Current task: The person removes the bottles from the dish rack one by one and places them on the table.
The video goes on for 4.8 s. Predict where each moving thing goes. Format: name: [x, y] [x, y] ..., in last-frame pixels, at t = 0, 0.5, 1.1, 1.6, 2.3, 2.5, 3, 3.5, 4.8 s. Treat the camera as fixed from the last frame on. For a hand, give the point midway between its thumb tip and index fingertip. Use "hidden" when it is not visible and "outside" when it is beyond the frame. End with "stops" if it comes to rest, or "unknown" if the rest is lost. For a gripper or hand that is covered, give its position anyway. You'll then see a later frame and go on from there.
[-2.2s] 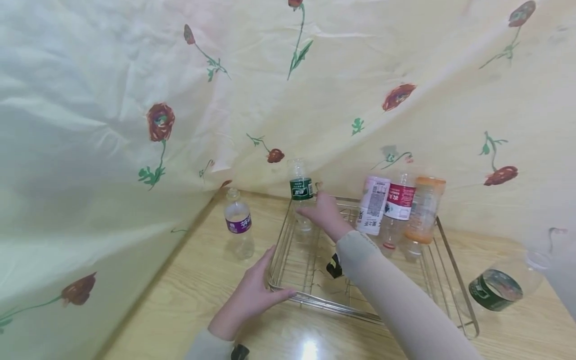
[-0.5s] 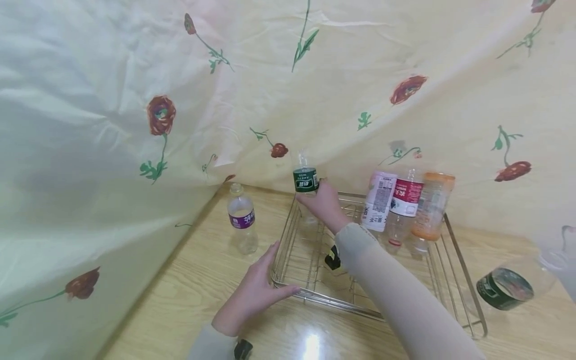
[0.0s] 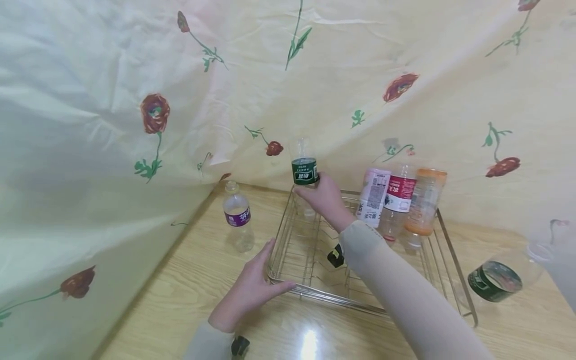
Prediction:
clear plastic bottle with green label: [306, 178] [309, 174] [313, 172] [319, 173] [334, 179] [337, 181] [349, 189] [358, 200] [372, 229]
right hand: [310, 185] [313, 181] [318, 180] [322, 182] [338, 190] [342, 191] [357, 200] [367, 213] [390, 240]

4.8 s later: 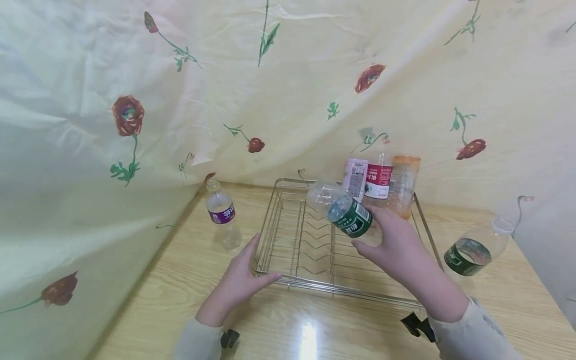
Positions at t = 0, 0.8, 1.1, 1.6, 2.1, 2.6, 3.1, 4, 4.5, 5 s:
clear plastic bottle with green label: [349, 216] [351, 230] [352, 233] [352, 238] [352, 242] [351, 249] [348, 258] [345, 273] [342, 279] [337, 284]
right hand: [367, 225] [371, 238] [373, 241] [374, 245] [374, 247] [374, 253] [370, 264] [369, 277] [365, 281] [360, 287]

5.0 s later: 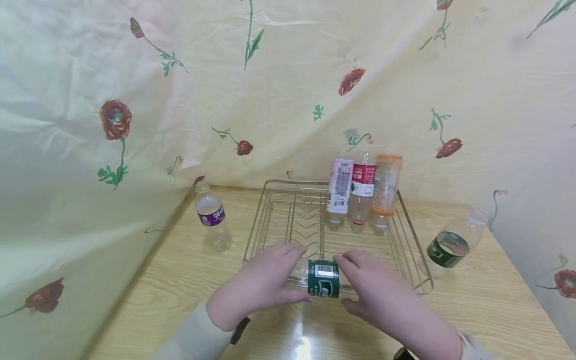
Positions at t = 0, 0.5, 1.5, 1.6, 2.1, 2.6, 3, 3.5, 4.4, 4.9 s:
clear plastic bottle with green label: [325, 279] [323, 279] [308, 257] [303, 253] [289, 240] [280, 235] [265, 233] [250, 232] [225, 233] [217, 236]
left hand: [319, 274] [318, 283] [301, 262] [297, 259] [280, 251] [272, 248] [261, 248] [250, 247] [232, 252] [226, 253]
right hand: [347, 281] [345, 283] [343, 259] [351, 254] [381, 249] [390, 250] [399, 252] [409, 257] [420, 265] [422, 267]

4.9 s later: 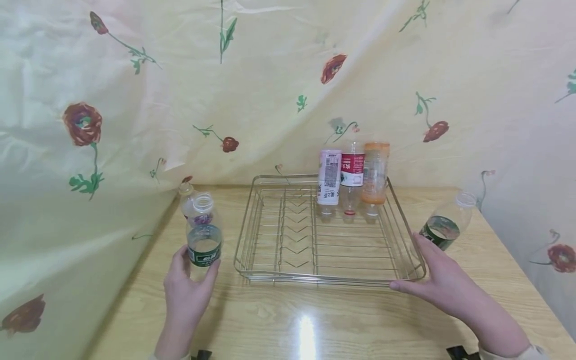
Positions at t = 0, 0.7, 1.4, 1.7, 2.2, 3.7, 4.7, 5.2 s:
left hand: [215, 254] [214, 255] [223, 252] [227, 251] [229, 251] [225, 247] [194, 230] [197, 223]

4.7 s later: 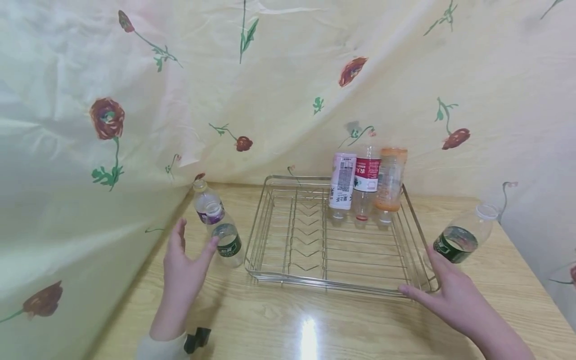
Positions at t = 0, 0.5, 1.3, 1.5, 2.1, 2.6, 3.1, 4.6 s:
left hand: [208, 227] [211, 221] [242, 209] [249, 207] [271, 200] [288, 196] [308, 189] [343, 180]

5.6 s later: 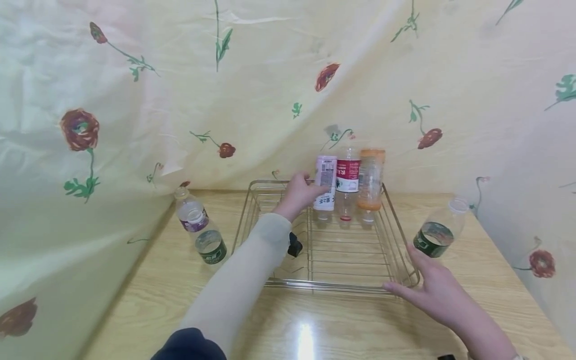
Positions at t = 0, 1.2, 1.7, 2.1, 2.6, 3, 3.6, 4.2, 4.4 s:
left hand: [327, 181] [332, 186] [333, 188] [335, 188] [337, 191] [338, 190] [335, 187] [336, 182] [335, 182]

